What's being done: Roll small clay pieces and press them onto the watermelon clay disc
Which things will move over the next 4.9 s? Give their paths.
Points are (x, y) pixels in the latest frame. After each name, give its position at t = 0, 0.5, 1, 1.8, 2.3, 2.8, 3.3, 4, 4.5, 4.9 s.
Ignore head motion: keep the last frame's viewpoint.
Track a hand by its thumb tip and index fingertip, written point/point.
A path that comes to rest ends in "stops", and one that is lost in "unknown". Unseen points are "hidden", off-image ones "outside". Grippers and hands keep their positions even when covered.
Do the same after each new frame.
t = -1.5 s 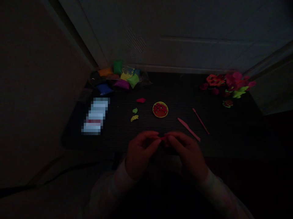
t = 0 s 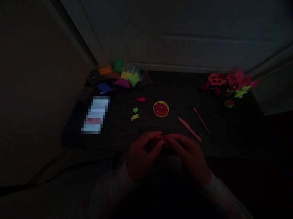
small red clay piece: (165, 139) (165, 139) (164, 138) (163, 139) (164, 139) (166, 140) (166, 139) (186, 152) (187, 170) (174, 153)
left hand: (160, 142)/(160, 133) (159, 141)/(159, 134) (159, 142)/(159, 134) (158, 141)/(161, 138) (158, 142)/(161, 137) (159, 147)/(164, 141) (160, 146)/(164, 141) (168, 167)/(183, 161) (174, 174)/(188, 178) (167, 157)/(176, 157)
right hand: (169, 140)/(164, 138) (169, 140)/(164, 138) (170, 139)/(165, 137) (169, 141)/(165, 138) (171, 145)/(168, 140) (171, 147)/(169, 143) (170, 146)/(168, 142) (194, 164)/(194, 162) (199, 176)/(197, 180) (180, 161)/(176, 156)

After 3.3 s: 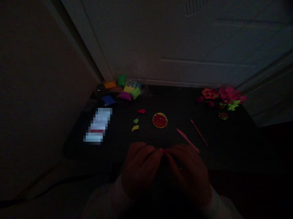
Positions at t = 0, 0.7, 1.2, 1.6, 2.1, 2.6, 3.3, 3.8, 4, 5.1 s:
small red clay piece: (164, 150) (179, 162) (180, 178) (170, 163) (168, 156) (169, 157) (167, 157) (168, 157) (168, 157) (170, 159)
left hand: (159, 157)/(163, 152) (164, 176)/(176, 170) (169, 182)/(181, 185) (164, 168)/(172, 168) (163, 161)/(164, 152) (163, 161)/(165, 154) (162, 163)/(163, 150) (163, 162)/(166, 152) (163, 162)/(165, 152) (164, 166)/(167, 158)
right hand: (169, 158)/(166, 153) (187, 174)/(184, 171) (191, 184)/(187, 187) (176, 171)/(172, 167) (171, 157)/(167, 155) (173, 157)/(165, 150) (173, 159)/(165, 155) (171, 159)/(166, 156) (170, 160)/(165, 153) (171, 165)/(164, 157)

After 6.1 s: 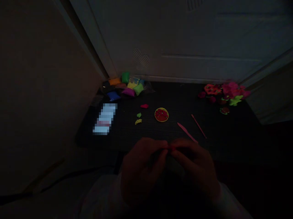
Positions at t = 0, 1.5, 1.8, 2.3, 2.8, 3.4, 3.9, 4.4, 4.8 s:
small red clay piece: (170, 148) (174, 155) (175, 156) (170, 150) (168, 148) (162, 131) stops
light green clay lump: (139, 115) (139, 115) (139, 115) (139, 115) (139, 115) (139, 115) (139, 114) (161, 139) (159, 146)
left hand: (162, 152)/(167, 145) (169, 158)/(168, 143) (172, 159)/(169, 142) (168, 151)/(165, 139) (166, 148)/(164, 137) (137, 122)/(137, 119) (141, 115)/(141, 114) (163, 141)/(165, 140) (162, 143)/(162, 143)
right hand: (170, 153)/(168, 149) (169, 159)/(174, 154) (168, 160)/(173, 156) (172, 155)/(169, 152) (169, 154)/(167, 151) (164, 133)/(162, 132) (165, 133)/(163, 131) (165, 144)/(160, 139) (165, 147)/(159, 144)

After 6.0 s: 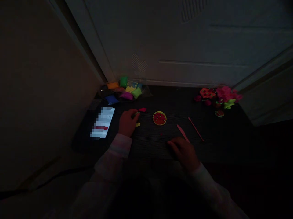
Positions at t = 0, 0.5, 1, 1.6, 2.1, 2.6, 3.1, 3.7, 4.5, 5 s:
left hand: (139, 114)/(138, 112) (137, 115)/(137, 114) (137, 115)/(137, 116) (136, 113)/(135, 115) (136, 114)/(136, 114) (139, 119)/(141, 117) (142, 123)/(145, 121) (141, 120)/(143, 119) stops
right hand: (168, 143)/(168, 145) (169, 142)/(169, 146) (170, 141)/(170, 143) (171, 142)/(170, 144) (171, 142)/(169, 143) (170, 140)/(170, 140) (169, 140)/(169, 139) (167, 140)/(167, 136) (169, 148)/(169, 138) (170, 147)/(169, 139)

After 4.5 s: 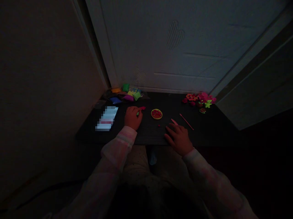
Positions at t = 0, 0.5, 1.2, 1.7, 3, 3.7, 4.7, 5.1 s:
left hand: (140, 112)/(142, 111) (140, 112)/(142, 112) (142, 114)/(145, 112) (142, 116)/(144, 112) (142, 115)/(144, 112) (141, 115)/(144, 112) (165, 130)/(168, 127) (165, 129)/(167, 124)
right hand: (166, 136)/(166, 129) (167, 135)/(166, 129) (167, 140)/(164, 132) (167, 138)/(165, 132) (170, 135)/(167, 131) (173, 135)/(170, 132) (174, 131)/(169, 128) (168, 128)/(166, 126)

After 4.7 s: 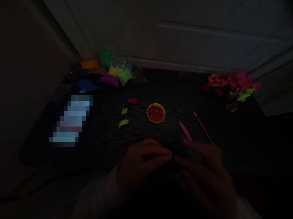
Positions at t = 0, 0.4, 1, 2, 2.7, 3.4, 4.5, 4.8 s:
small red clay piece: (157, 136) (157, 136) hidden (167, 145) (167, 147) (169, 149) stops
tiny green clay ball: (170, 157) (171, 158) (169, 142) (169, 142) (170, 147) stops
left hand: (167, 158)/(174, 156) (167, 160)/(174, 157) (157, 140)/(157, 131) (165, 149)/(169, 142) (167, 150)/(168, 146) stops
right hand: (186, 168)/(176, 161) (175, 162)/(170, 158) (171, 145)/(171, 144) (173, 149)/(170, 145) (176, 149)/(171, 146) (171, 151)/(169, 151) stops

